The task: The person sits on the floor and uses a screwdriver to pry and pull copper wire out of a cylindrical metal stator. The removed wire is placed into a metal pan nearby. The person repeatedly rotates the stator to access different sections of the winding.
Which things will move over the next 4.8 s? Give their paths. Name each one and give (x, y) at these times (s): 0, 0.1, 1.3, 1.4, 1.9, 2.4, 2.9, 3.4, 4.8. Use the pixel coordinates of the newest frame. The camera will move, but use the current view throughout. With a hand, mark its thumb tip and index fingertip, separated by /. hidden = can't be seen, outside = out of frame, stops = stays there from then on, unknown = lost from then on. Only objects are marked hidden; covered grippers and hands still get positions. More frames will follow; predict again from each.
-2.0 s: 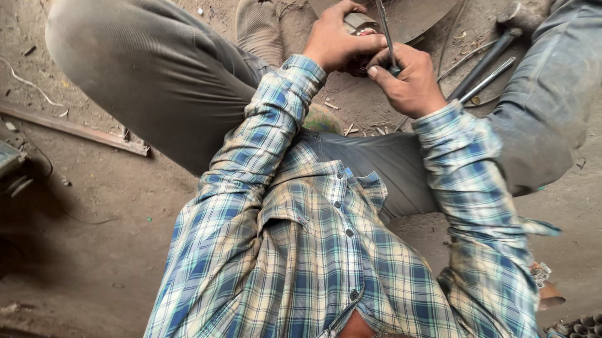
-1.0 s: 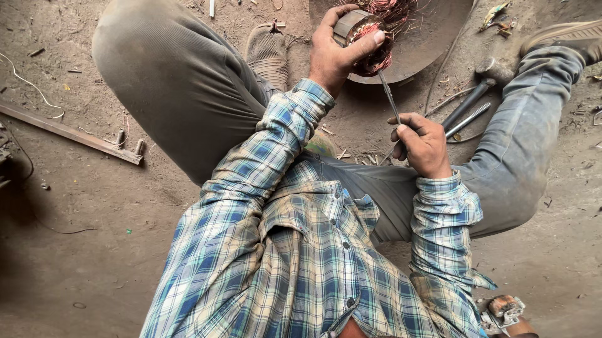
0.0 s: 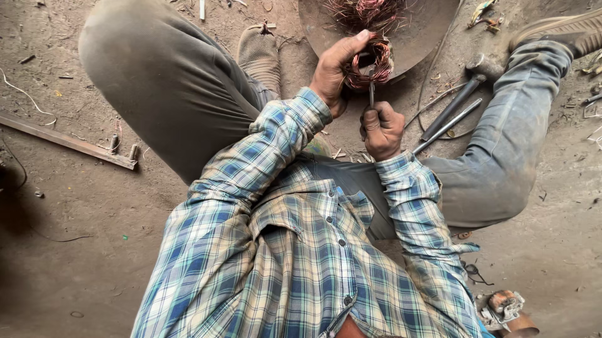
cylindrical metal stator with copper windings: (368, 64) (369, 64) (385, 103) (383, 100) (384, 101) (385, 107) (345, 45) (326, 53) (382, 84)
green-handled screwdriver: (372, 101) (372, 99) (409, 133) (403, 128) (406, 132) (407, 142) (409, 124) (394, 86) hidden
left hand: (360, 32)/(375, 35) (362, 32)/(379, 41) (381, 100)/(405, 73) (376, 89)/(401, 69) (390, 114)/(401, 85) (386, 122)/(399, 93) (330, 28)/(343, 11) (300, 33)/outside (340, 96)/(334, 91)
right hand: (368, 111)/(366, 118) (368, 106)/(368, 115) (407, 135)/(395, 141) (402, 133)/(392, 136) (393, 138)/(388, 141) (396, 155)/(388, 157) (396, 133)/(393, 128) (388, 95)/(400, 91) (404, 90)/(404, 48)

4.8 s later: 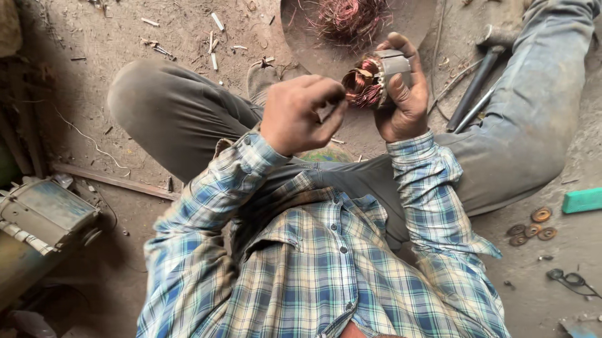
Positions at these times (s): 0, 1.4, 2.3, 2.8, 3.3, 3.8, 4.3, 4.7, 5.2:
cylindrical metal stator with copper windings: (380, 78) (372, 93) (384, 92) (434, 72) (411, 71) stops
left hand: (343, 102)/(336, 100) (350, 109)/(347, 108) (363, 137)/(359, 139) (366, 63)/(353, 67) (391, 83)/(392, 60) (380, 90)/(385, 81) (383, 90)/(382, 80) (378, 87)/(377, 77) (384, 79)/(382, 63)
right hand: (400, 78)/(394, 36) (374, 87)/(378, 61) (389, 79)/(392, 57) (461, 64)/(449, 52) (427, 63)/(431, 43) (424, 58)/(422, 48) (416, 60)/(422, 50) stops

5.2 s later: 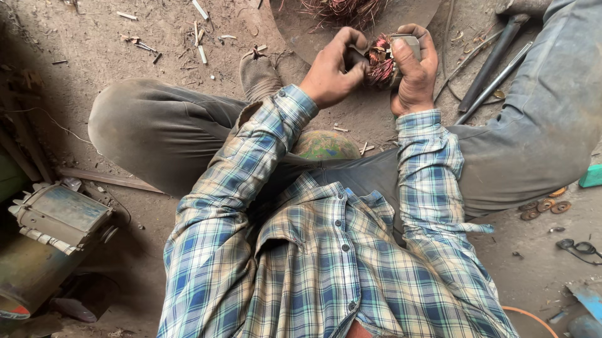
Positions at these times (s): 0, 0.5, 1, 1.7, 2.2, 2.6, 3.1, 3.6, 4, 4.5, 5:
cylindrical metal stator with copper windings: (390, 61) (390, 61) (423, 51) (398, 52) (430, 44) (419, 44) (405, 50) (400, 55) (400, 57) (392, 58) (392, 57)
left hand: (365, 67)/(363, 49) (370, 76)/(360, 64) (344, 50)/(331, 56) (371, 47)/(379, 50) (358, 66)/(346, 80) (350, 50)/(353, 5) (390, 52)/(398, 45) (351, 9)/(346, 53) outside/(332, 44) (359, 17)/outside (385, 44)/(392, 38)
right hand: (399, 45)/(406, 30) (391, 51)/(401, 33) (447, 31)/(449, 24) (421, 36)/(410, 27) (445, 28)/(439, 18) (448, 27)/(427, 18) (433, 31)/(410, 25) (418, 46)/(414, 21) (419, 50)/(412, 22) (415, 39)/(412, 24) (405, 41)/(407, 25)

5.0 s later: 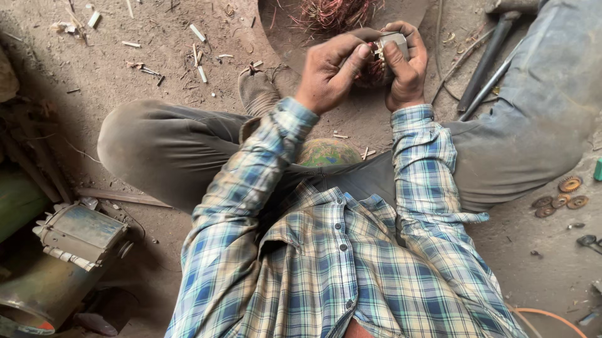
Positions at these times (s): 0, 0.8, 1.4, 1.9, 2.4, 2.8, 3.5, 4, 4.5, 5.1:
cylindrical metal stator with copper windings: (381, 59) (412, 45) (398, 50) (394, 48) (387, 65) (391, 52) (384, 54) (362, 70) (366, 76) (354, 79)
left hand: (366, 48)/(375, 42) (347, 67)/(347, 83) (324, 24)/outside (372, 58)/(369, 54) (333, 13)/(333, 24) (368, 72)/(369, 50) (381, 80)/(369, 34) (367, 100)/(348, 40) (364, 109)/(337, 36) (346, 96)/(349, 61)
right hand: (391, 44)/(392, 28) (432, 18)/(422, 19) (433, 22)/(407, 25) (416, 28)/(413, 19) (398, 43)/(398, 26) (419, 25)/(406, 22) (405, 58)/outside (430, 45)/(382, 28) (397, 56)/(371, 50) (354, 102)/(370, 51)

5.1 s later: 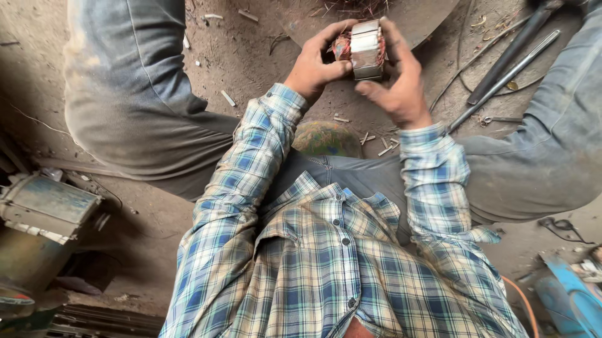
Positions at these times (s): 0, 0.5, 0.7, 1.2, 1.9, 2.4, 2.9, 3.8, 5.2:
cylindrical metal stator with copper windings: (362, 50) (359, 49) (360, 58) (359, 63) (357, 53) (371, 53) (380, 54) (373, 64) (380, 61)
left hand: (350, 69)/(357, 21) (348, 72)/(356, 21) (348, 77)/(361, 28) (347, 81)/(357, 33) (346, 72)/(343, 24) (360, 71)/(345, 16) (357, 64)/(360, 45) (356, 77)/(360, 60) (376, 94)/(366, 24)
right hand: (361, 84)/(386, 15) (378, 52)/(378, 34) (392, 46)/(389, 44) (369, 75)/(383, 49) (463, 17)/(470, 17) (398, 33)/(368, 32) (388, 52)/(380, 32) (385, 36)/(380, 38) (418, 37)/(384, 29)

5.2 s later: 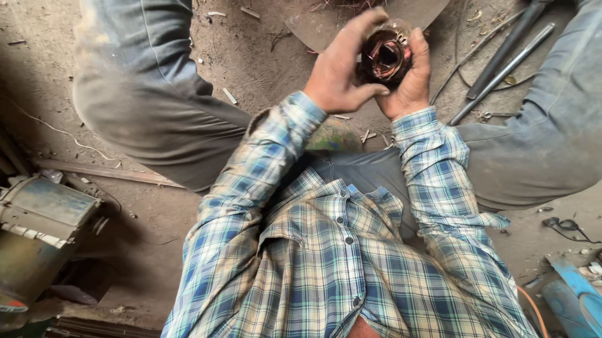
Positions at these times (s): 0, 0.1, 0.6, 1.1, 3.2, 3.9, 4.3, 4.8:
cylindrical metal stator with copper windings: (386, 56) (395, 46) (386, 42) (381, 33) (384, 63) (372, 60) (373, 60) (380, 64)
left hand: (383, 89)/(374, 17) (369, 57)/outside (380, 71)/(377, 4) (368, 45)/(363, 11) (363, 65)/(368, 52) (343, 70)/(343, 44) (341, 73)/(344, 53) (350, 70)/(352, 50)
right hand: (424, 32)/(389, 25) (436, 25)/(388, 28) (428, 15)/(374, 30) (414, 46)/(381, 23) (380, 61)/(391, 42) (351, 73)/(398, 46) (351, 75)/(395, 48) (363, 77)/(386, 56)

